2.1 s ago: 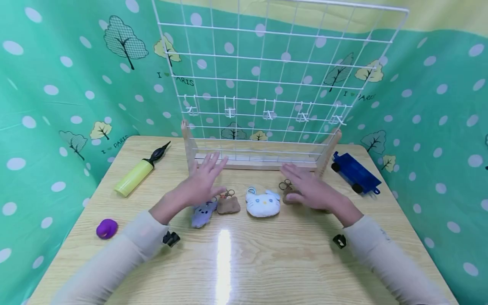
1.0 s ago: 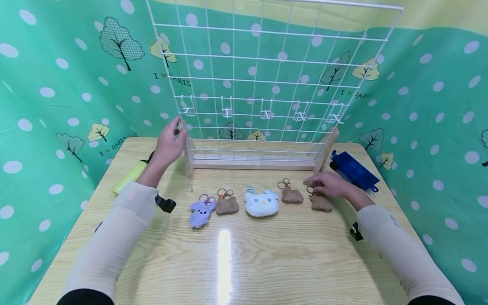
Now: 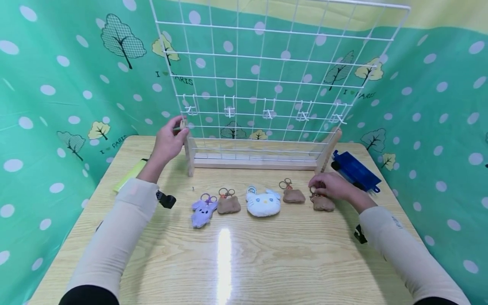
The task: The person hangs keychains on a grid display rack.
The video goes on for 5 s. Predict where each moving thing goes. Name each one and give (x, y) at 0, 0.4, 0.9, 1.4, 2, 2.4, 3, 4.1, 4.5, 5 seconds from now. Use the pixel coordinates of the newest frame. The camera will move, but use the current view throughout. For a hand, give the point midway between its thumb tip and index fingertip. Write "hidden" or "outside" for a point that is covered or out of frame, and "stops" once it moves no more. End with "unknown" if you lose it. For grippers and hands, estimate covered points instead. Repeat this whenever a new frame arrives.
brown plush keychain: (323, 203) (323, 204) (316, 193) (317, 174) (328, 157) (336, 147) (333, 143) (330, 139) stops
right hand: (310, 191) (312, 191) (322, 178) (328, 159) (342, 136) (345, 126) (348, 122) (312, 156) (300, 162) (286, 171)

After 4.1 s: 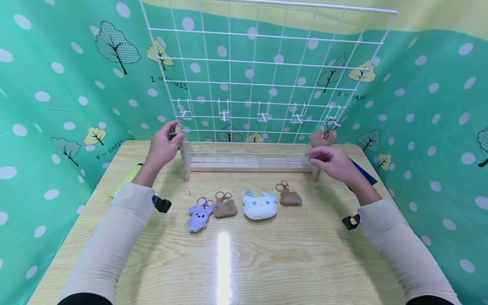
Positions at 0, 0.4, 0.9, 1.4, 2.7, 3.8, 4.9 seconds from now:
brown plush keychain: (290, 198) (290, 198) (290, 198) (290, 198) (293, 197) (284, 190) (292, 168)
right hand: (307, 158) (296, 164) (282, 173) (279, 183) (281, 187) (288, 175) (296, 150)

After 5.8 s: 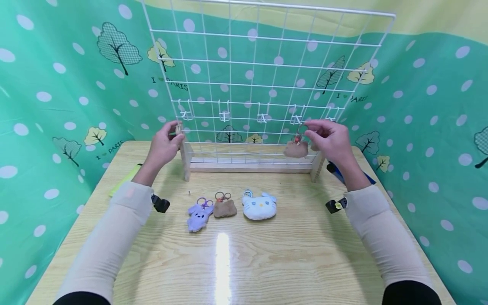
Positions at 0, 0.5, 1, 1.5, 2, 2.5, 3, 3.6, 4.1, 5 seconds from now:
brown plush keychain: (296, 149) (295, 146) (289, 137) stops
right hand: (304, 127) (303, 124) (304, 128) (297, 139) (277, 155) (259, 169) (250, 183) (242, 195) (241, 196) (247, 196)

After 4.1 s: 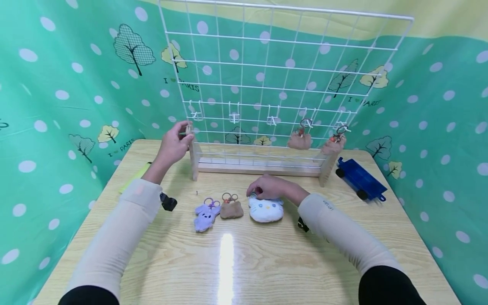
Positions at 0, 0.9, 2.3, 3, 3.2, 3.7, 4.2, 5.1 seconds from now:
white and blue cat plush keychain: (266, 210) (267, 211) (269, 190) (268, 166) (268, 164) (269, 153) (271, 149) (270, 146)
left hand: (187, 127) (188, 127) (188, 128) (188, 127) (188, 127) (188, 127) (188, 128) (175, 127)
right hand: (248, 198) (254, 198) (268, 170) (270, 146) (271, 140) (274, 129) (275, 124) (299, 142)

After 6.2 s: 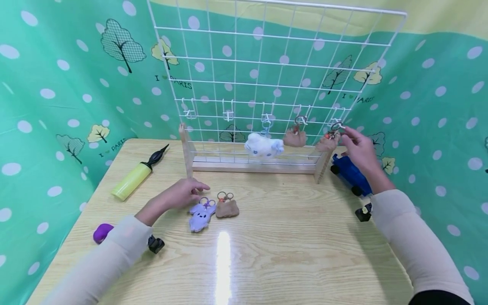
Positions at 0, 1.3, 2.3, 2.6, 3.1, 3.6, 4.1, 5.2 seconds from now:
purple bunny plush keychain: (201, 218) (200, 218) (201, 218) (202, 208) (208, 183) (213, 171) (222, 160) (230, 141)
left hand: (200, 195) (198, 202) (197, 197) (196, 189) (200, 173) (206, 160) (215, 145) (224, 122)

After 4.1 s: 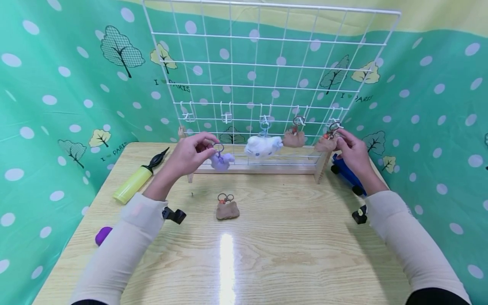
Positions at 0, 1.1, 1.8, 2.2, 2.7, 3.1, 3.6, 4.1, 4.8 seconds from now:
purple bunny plush keychain: (221, 162) (229, 143) (226, 140) stops
left hand: (213, 147) (222, 124) (209, 133) (211, 150) (217, 174) (218, 184) (220, 195) stops

